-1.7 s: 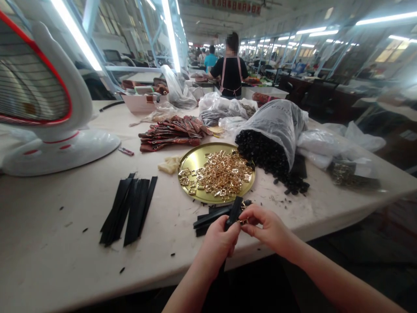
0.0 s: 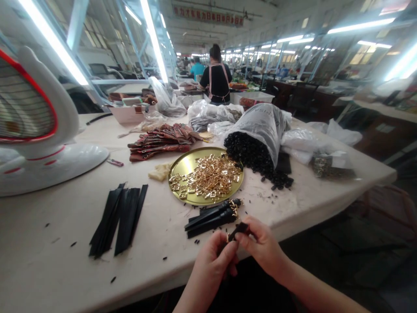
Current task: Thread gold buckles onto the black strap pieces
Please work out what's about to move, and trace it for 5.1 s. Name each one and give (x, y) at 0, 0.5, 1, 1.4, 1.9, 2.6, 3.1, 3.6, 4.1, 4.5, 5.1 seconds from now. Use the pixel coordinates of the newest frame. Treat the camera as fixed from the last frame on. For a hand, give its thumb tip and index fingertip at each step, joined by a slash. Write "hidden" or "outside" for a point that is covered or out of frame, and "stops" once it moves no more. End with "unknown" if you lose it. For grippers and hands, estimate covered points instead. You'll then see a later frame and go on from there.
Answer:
black strap piece: (236, 235) (229, 221) (229, 210) (228, 215) (225, 224) (226, 223) (227, 219) (233, 230) (234, 253) (232, 257) (233, 248)
gold buckle: (229, 237) hidden hidden hidden hidden hidden (220, 223) (228, 234) (230, 243) (236, 245) (245, 235)
small black keeper loop: hidden hidden (247, 178) (234, 210) (231, 218) hidden hidden hidden hidden hidden hidden
left hand: (237, 240)/(230, 250) (233, 224)/(233, 226) (232, 211)/(231, 222) (232, 221)/(230, 232) (229, 228)/(230, 241) (226, 228)/(229, 229) (224, 227)/(218, 224) (231, 241)/(231, 243) (233, 250)/(236, 256) (233, 254)/(234, 258) (232, 256)/(236, 254)
right hand: (239, 236)/(242, 245) (242, 216)/(239, 222) (245, 179)/(243, 175) (239, 213)/(235, 208) (233, 224)/(231, 211) (230, 223)/(229, 222) (233, 215)/(235, 219) (236, 226)/(238, 231) (242, 254)/(238, 258) (236, 260)/(238, 251) (239, 243)/(234, 237)

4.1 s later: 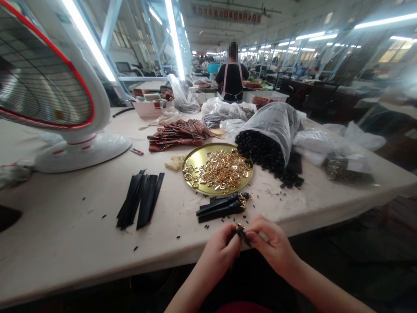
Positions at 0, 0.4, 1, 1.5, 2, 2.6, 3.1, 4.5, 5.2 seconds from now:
black strap piece: (242, 236) (240, 240) (240, 234) (238, 239) (243, 251) (249, 265) (239, 279) (237, 247) (231, 240)
gold buckle: (239, 227) (244, 230) (252, 224) (250, 238) hidden hidden hidden hidden hidden
left hand: (241, 233)/(243, 240) (241, 238)/(241, 242) (240, 240)/(243, 240) (240, 245)/(245, 246) (240, 257)/(242, 257) (246, 274)/(249, 273) (241, 289)/(241, 272) (237, 255)/(239, 246) (228, 237)/(234, 239)
right hand: (250, 236)/(246, 240) (244, 242)/(246, 235) (246, 230)/(242, 225) (246, 238)/(242, 241) (250, 249)/(249, 247) (253, 266)/(251, 264) (245, 276)/(247, 272) (245, 245)/(245, 244) (241, 235)/(239, 236)

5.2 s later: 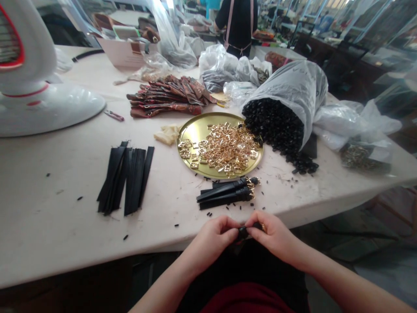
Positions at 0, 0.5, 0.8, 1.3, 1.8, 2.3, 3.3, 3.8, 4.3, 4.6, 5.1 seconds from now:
black strap piece: (240, 235) (227, 256) (226, 246) (229, 224) (223, 230) (228, 195) hidden hidden hidden hidden hidden
bundle of black straps with gold buckles: (225, 192) (225, 192) (225, 192) (225, 192) (225, 192) (225, 192) (232, 194) (110, 171) outside outside outside
small black keeper loop: (243, 232) (245, 239) (246, 234) (247, 224) (247, 226) hidden hidden hidden hidden hidden hidden
left hand: (237, 232)/(242, 233) (246, 238)/(239, 239) (249, 234)/(243, 234) (248, 229)/(248, 220) (243, 232)/(240, 221) (235, 221)/(236, 219) (227, 202)/(225, 190) (113, 181)/(113, 173) outside (182, 213)/(188, 198) (211, 194)/(201, 178)
right hand: (251, 230)/(249, 231) (249, 236)/(251, 234) (250, 232)/(251, 233) (252, 220)/(248, 219) (255, 225)/(251, 223) (253, 198)/(249, 194) (254, 186)/(250, 178) (265, 196)/(263, 184) (229, 205)/(230, 188) (197, 227)/(199, 202) (276, 191)/(279, 178)

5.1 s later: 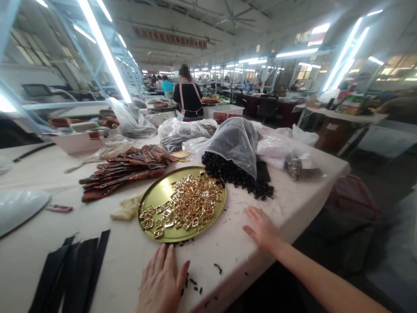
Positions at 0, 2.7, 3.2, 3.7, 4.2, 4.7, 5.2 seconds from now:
black strap piece: (100, 273) (100, 273) (100, 273) (122, 268) (192, 259) (199, 257) (207, 253)
right hand: (246, 229)/(246, 213) outside unknown

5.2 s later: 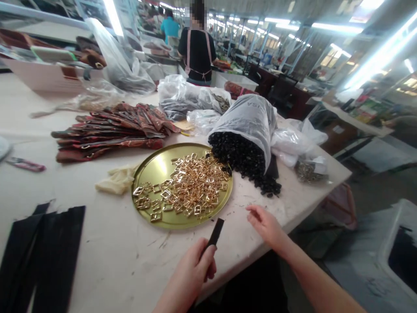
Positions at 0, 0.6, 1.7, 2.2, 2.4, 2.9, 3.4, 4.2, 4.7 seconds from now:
black strap piece: (208, 248) (220, 260) (207, 248) (187, 255) (187, 254) (200, 257) (195, 265) (194, 263) (198, 264)
gold buckle: hidden hidden hidden hidden (214, 202) (217, 234) (216, 253) (217, 254) (224, 238)
left hand: (216, 247)/(216, 258) (229, 247)/(232, 247) (207, 244)/(209, 237) (189, 239)/(195, 252) (203, 233)/(198, 235) (221, 242)/(214, 241) (218, 254)/(213, 254) (215, 258)/(210, 257) (212, 248)/(213, 249)
right hand: (251, 217)/(247, 210) (249, 208)/(250, 210) (202, 254)/(199, 252) (212, 190)/(209, 192) (214, 201)/(210, 196) (216, 235)/(214, 236) (223, 262)/(213, 251) (219, 263)/(211, 244) (223, 247)/(220, 234)

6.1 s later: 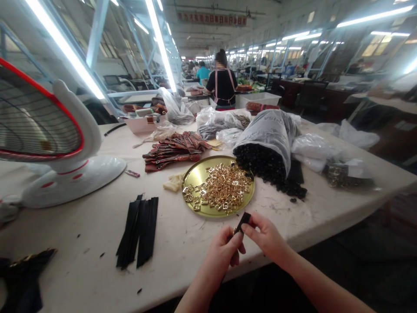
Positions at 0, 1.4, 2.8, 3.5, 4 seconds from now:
black strap piece: (238, 231) (240, 235) (232, 216) (234, 224) (231, 223)
gold buckle: (236, 231) (240, 238) hidden hidden hidden
small black keeper loop: hidden hidden (246, 201) (244, 210) (240, 212)
left hand: (244, 233)/(238, 243) (242, 240)/(239, 250) (241, 208)/(238, 215) (241, 219)/(239, 226) (237, 223)/(239, 228)
right hand: (243, 227)/(245, 233) (241, 233)/(243, 235) (246, 204)/(245, 195) (248, 209)/(247, 209) (242, 211)/(244, 214)

